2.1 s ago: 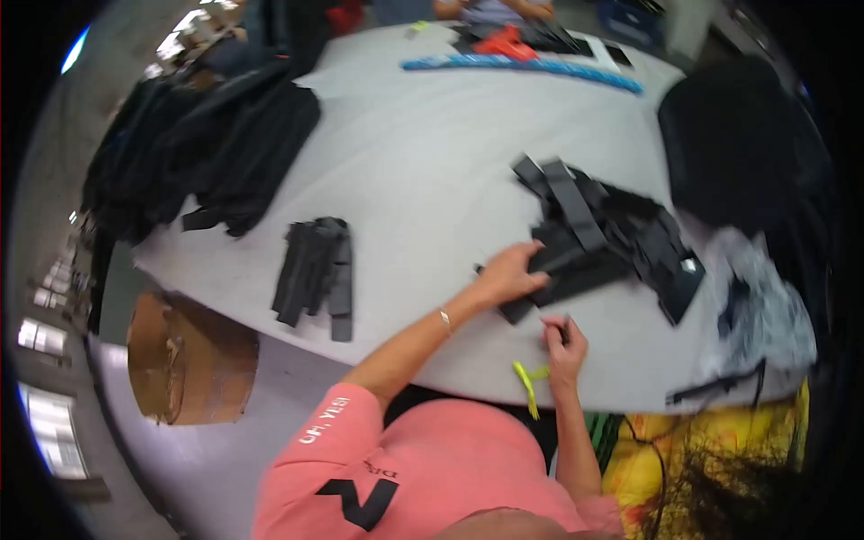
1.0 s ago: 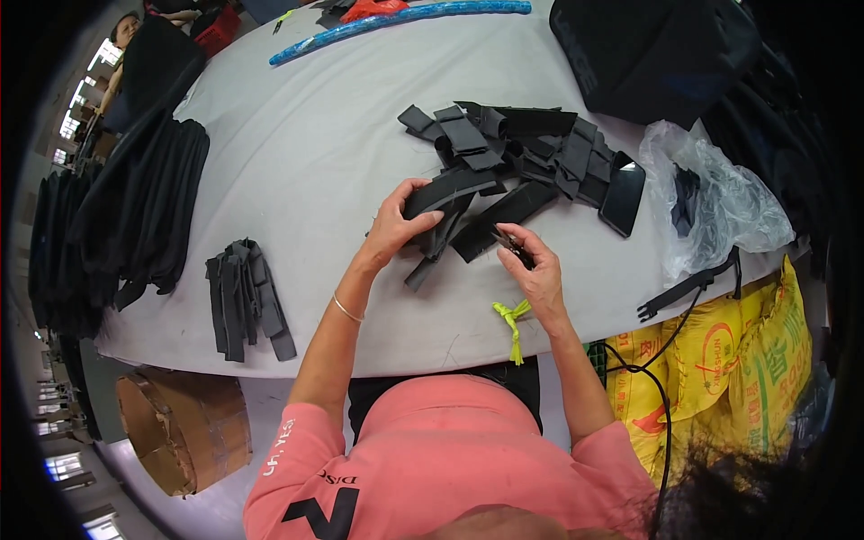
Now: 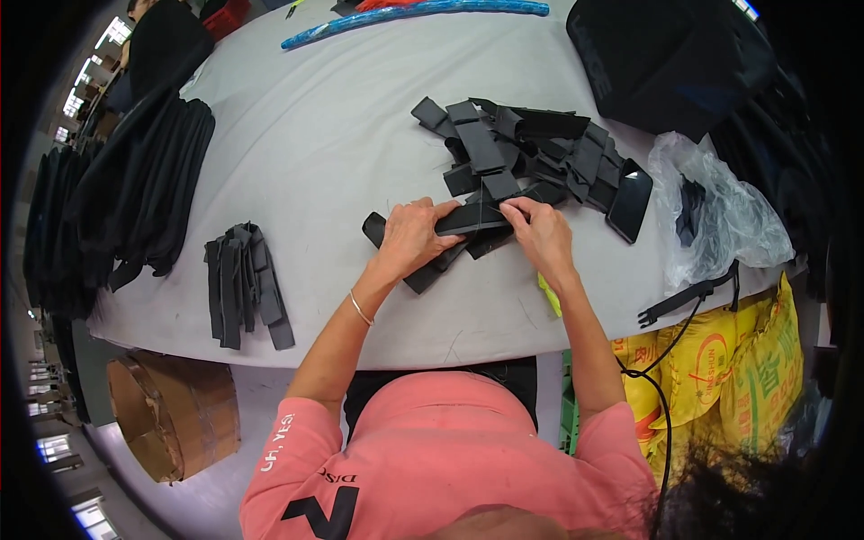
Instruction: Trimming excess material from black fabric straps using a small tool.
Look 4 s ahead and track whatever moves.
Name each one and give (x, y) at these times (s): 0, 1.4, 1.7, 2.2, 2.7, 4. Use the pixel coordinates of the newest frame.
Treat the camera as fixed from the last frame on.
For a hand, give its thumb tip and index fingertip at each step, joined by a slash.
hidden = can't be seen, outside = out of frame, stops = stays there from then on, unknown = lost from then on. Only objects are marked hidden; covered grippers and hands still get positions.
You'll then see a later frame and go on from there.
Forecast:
black fabric strap: (462, 220) (474, 244) (471, 243) (472, 242) (473, 247) (393, 272)
thread snips with yellow ribbon: (518, 213) (518, 179) (525, 201) (520, 192) (515, 194) (451, 247)
left hand: (456, 237)/(455, 208) (464, 261)/(472, 226) (463, 261)/(472, 224) (463, 261)/(471, 221) (463, 266)/(475, 229) (364, 246)/(409, 247)
right hand: (507, 205)/(507, 208) (510, 176)/(507, 170) (513, 193)/(513, 199) (510, 180)/(512, 193) (502, 187)/(498, 194) (437, 248)/(434, 230)

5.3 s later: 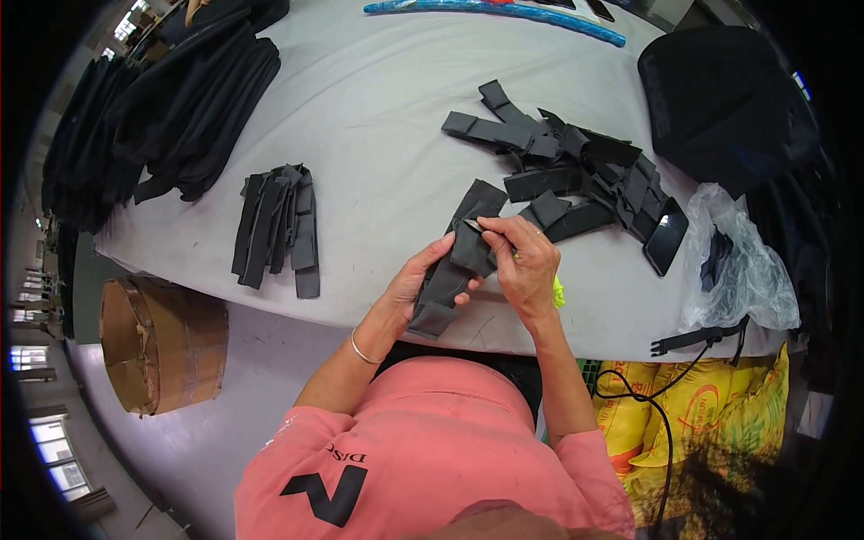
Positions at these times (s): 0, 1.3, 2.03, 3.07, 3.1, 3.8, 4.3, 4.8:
black fabric strap: (456, 259) (466, 255) (463, 262) (466, 268) (466, 268) (434, 211) (426, 215) (435, 222)
thread snips with yellow ribbon: (491, 234) (506, 234) (500, 231) (477, 237) (476, 236) (489, 252) (482, 252) (479, 255)
left hand: (443, 232)/(474, 242) (460, 245)/(476, 230) (457, 254)/(475, 239) (463, 262)/(474, 256) (463, 263)/(474, 257) (431, 227)/(435, 198) (423, 224)/(429, 210) (434, 229)/(440, 213)
right hand: (485, 235)/(485, 223) (502, 241)/(500, 222) (499, 237)/(500, 217) (480, 240)/(478, 228) (481, 239)/(479, 228) (482, 255)/(481, 239) (481, 256)/(476, 238) (479, 260)/(475, 245)

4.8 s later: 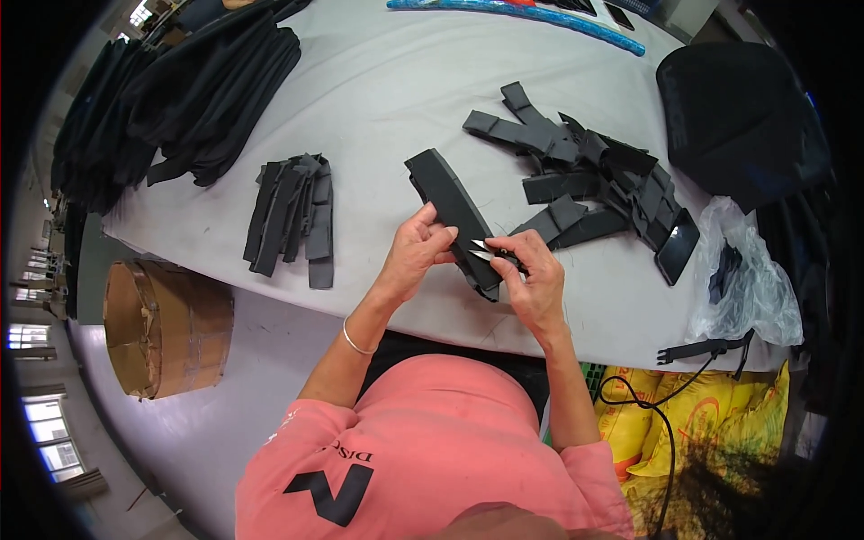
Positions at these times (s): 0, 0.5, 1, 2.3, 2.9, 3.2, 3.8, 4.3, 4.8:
black fabric strap: (454, 219) (456, 224) (455, 226) (455, 233) (456, 235) (455, 236) (467, 254) (473, 293) (514, 262)
thread snips with yellow ribbon: (497, 254) (483, 258) (504, 254) (514, 258) (510, 265) (509, 264) (521, 262) (542, 247) (589, 238)
left hand: (453, 226)/(460, 211) (453, 227)/(460, 209) (444, 223)/(454, 206) (448, 227)/(460, 213) (448, 228)/(460, 216) (450, 230)/(461, 216) (462, 248)/(476, 233) (470, 294)/(482, 287) (450, 299)/(491, 231)
right hand: (496, 259)/(493, 244) (487, 262)/(484, 248) (502, 258)/(502, 243) (506, 266)/(503, 247) (505, 270)/(502, 252) (507, 271)/(501, 251) (511, 265)/(509, 252) (521, 245)/(519, 231) (569, 230)/(571, 221)

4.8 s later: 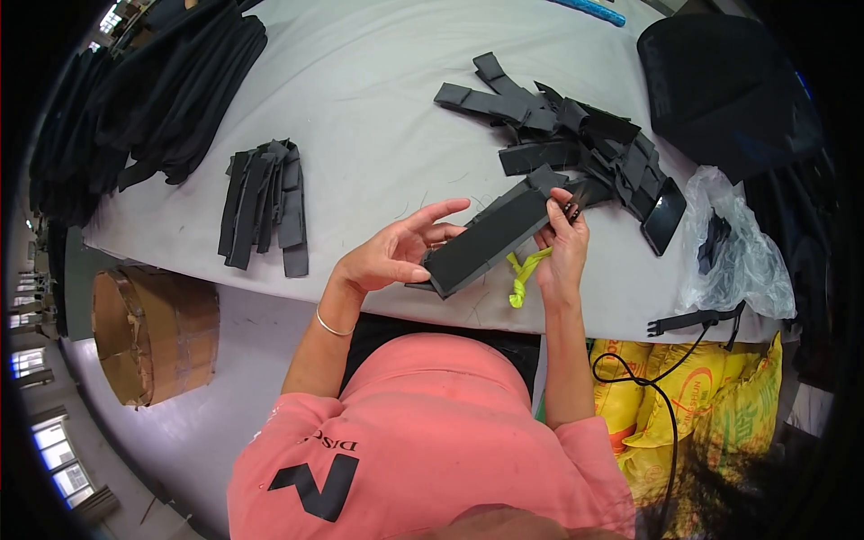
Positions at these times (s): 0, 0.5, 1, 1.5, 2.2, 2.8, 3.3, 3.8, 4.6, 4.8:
black fabric strap: (493, 236) (490, 230) (435, 194) (429, 186) (445, 205) (442, 206) (446, 203) (443, 212) (454, 226) (457, 227)
thread snips with yellow ribbon: (571, 208) (564, 204) (509, 227) (524, 213) (473, 243) (459, 243) (462, 238) (496, 232) (530, 235) (499, 244)
left hand: (426, 279)/(467, 205) (456, 259)/(464, 245) (441, 225)/(439, 198) (425, 219)/(418, 191) (431, 222)/(423, 199) (430, 225)/(421, 196) (432, 224)/(433, 212) (439, 250)/(444, 240) (443, 225)/(446, 218) (444, 221)/(448, 215)
right hand: (550, 201)/(551, 192) (544, 196)/(542, 185) (476, 242)/(481, 206) (497, 205)/(485, 209) (450, 248)/(451, 224) (453, 248)/(450, 232) (446, 251)/(453, 218) (482, 229)/(476, 219) (517, 227)/(527, 207) (489, 250)/(490, 229)

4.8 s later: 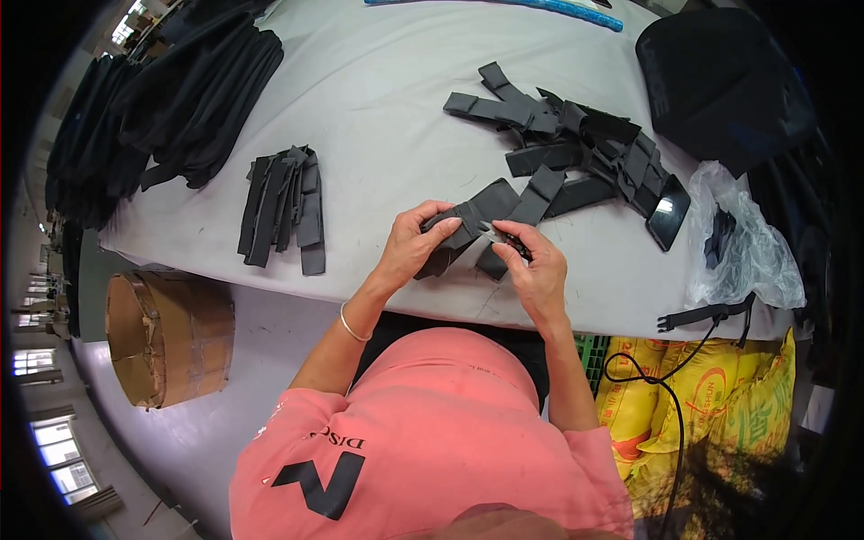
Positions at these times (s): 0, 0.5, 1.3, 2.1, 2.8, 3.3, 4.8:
black fabric strap: (467, 225) (464, 227) (460, 240) (458, 246) (472, 197) (474, 211) (465, 214)
thread snips with yellow ribbon: (508, 240) (495, 243) (484, 236) (491, 235) (504, 221) (511, 222) (484, 240)
left hand: (454, 220)/(458, 215) (453, 221)/(457, 217) (467, 248)/(464, 235) (470, 259)/(463, 242) (457, 256)/(459, 244) (453, 246)/(451, 239) (437, 254)/(441, 250)
right hand: (497, 246)/(499, 226) (490, 244)/(489, 234) (486, 238)/(482, 224) (478, 241)/(478, 225) (482, 230)/(482, 237) (493, 227)/(494, 207) (475, 243)/(477, 232)

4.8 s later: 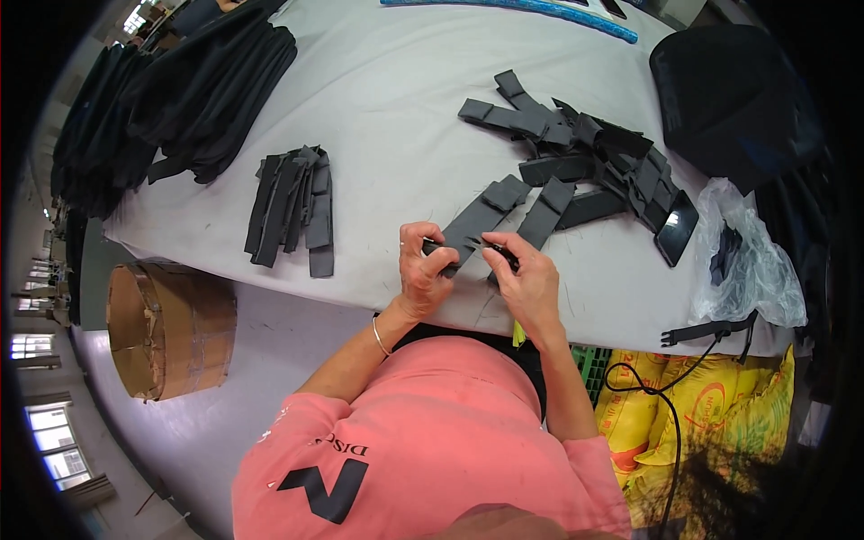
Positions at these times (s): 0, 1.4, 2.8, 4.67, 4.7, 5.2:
black fabric strap: (477, 223) (459, 206) (459, 212) (466, 219) (466, 223) (472, 274)
thread snips with yellow ribbon: (495, 250) (481, 258) (505, 268) (508, 271) (510, 272) (524, 250)
left hand: (447, 262)/(451, 258) (445, 233)/(462, 230) (467, 238)/(457, 212) (464, 230)/(464, 218) (463, 229)/(464, 218) (476, 259)/(484, 228)
right hand: (486, 253)/(488, 241) (470, 268)/(466, 244) (499, 272)/(501, 258) (491, 270)/(491, 253) (492, 268)/(492, 252) (497, 248)/(497, 250)

